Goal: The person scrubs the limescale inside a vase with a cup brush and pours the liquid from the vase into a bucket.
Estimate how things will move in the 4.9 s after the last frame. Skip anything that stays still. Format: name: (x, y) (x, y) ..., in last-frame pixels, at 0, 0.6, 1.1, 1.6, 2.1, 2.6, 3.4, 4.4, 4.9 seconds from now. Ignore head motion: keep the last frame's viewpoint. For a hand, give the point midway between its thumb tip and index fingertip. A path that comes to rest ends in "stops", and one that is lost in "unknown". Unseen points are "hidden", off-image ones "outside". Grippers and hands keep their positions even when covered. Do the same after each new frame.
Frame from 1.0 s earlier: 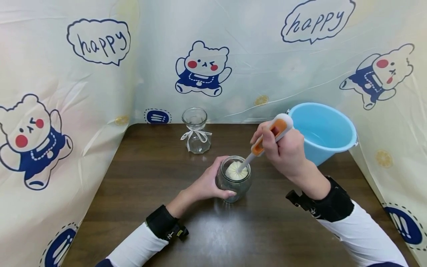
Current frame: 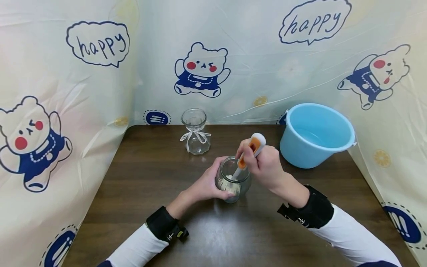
orange and white cup brush with sponge head: (242, 167) (244, 165) (249, 161) (239, 170) (247, 157) (234, 164) (237, 166) (238, 164) (236, 170)
right hand: (237, 148) (237, 147) (240, 152) (230, 161) (240, 142) (221, 158) (232, 161) (232, 155) (228, 162)

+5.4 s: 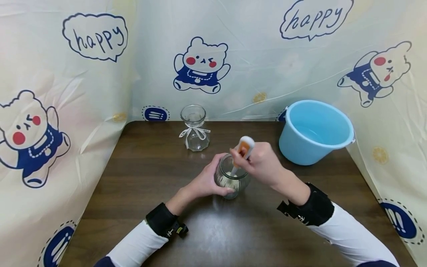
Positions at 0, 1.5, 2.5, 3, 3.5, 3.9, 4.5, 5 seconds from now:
orange and white cup brush with sponge head: (237, 165) (236, 168) (248, 154) (243, 162) (238, 169) (247, 160) (242, 162) (241, 168)
right hand: (230, 157) (227, 163) (239, 145) (235, 151) (230, 165) (239, 149) (235, 152) (234, 160)

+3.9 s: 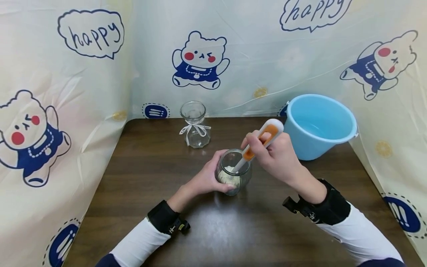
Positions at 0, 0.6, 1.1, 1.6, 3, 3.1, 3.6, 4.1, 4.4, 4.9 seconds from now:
orange and white cup brush with sponge head: (247, 156) (242, 159) (240, 165) (249, 155) (243, 149) (241, 150) (236, 157) stops
right hand: (238, 146) (234, 148) (233, 157) (242, 147) (235, 132) (234, 133) (228, 145) (227, 149) (225, 146) (230, 152)

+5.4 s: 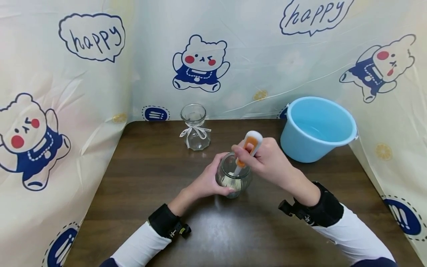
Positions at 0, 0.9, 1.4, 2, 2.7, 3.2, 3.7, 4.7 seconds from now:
orange and white cup brush with sponge head: (240, 164) (239, 164) (245, 160) (240, 165) (238, 165) (248, 157) (287, 134) (319, 145)
left hand: (227, 173) (227, 172) (227, 172) (226, 172) (219, 167) (199, 162) (196, 167) (193, 168)
right hand: (229, 155) (228, 154) (234, 148) (231, 161) (231, 166) (239, 149) (282, 120) (312, 134)

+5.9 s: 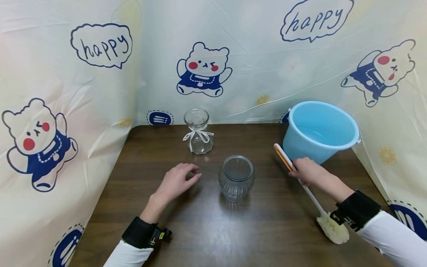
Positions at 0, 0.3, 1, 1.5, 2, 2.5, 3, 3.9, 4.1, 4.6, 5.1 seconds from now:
orange and white cup brush with sponge head: (306, 188) (306, 193) (311, 195) stops
ribbed gray glass vase: (236, 179) (236, 179) (236, 179) (236, 179) (236, 179) (236, 179) (237, 179) (239, 182) (247, 181) (315, 148) (372, 125)
right hand: (286, 176) (286, 181) (292, 182) (290, 176) (262, 161) (241, 173) (235, 178) (236, 181) (243, 178) (311, 142) (365, 111)

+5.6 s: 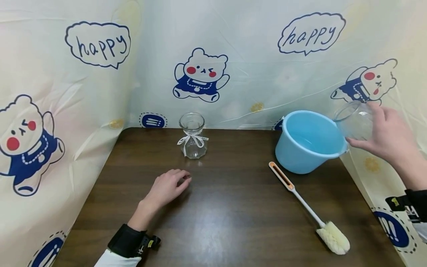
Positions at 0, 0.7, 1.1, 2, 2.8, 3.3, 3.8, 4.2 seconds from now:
ribbed gray glass vase: (364, 130) (370, 130) (369, 127) (368, 133) (346, 145) (313, 150) (274, 165) (255, 175)
right hand: (355, 121) (339, 132) (336, 134) (349, 131) (340, 139) (310, 147) (270, 163) (251, 172)

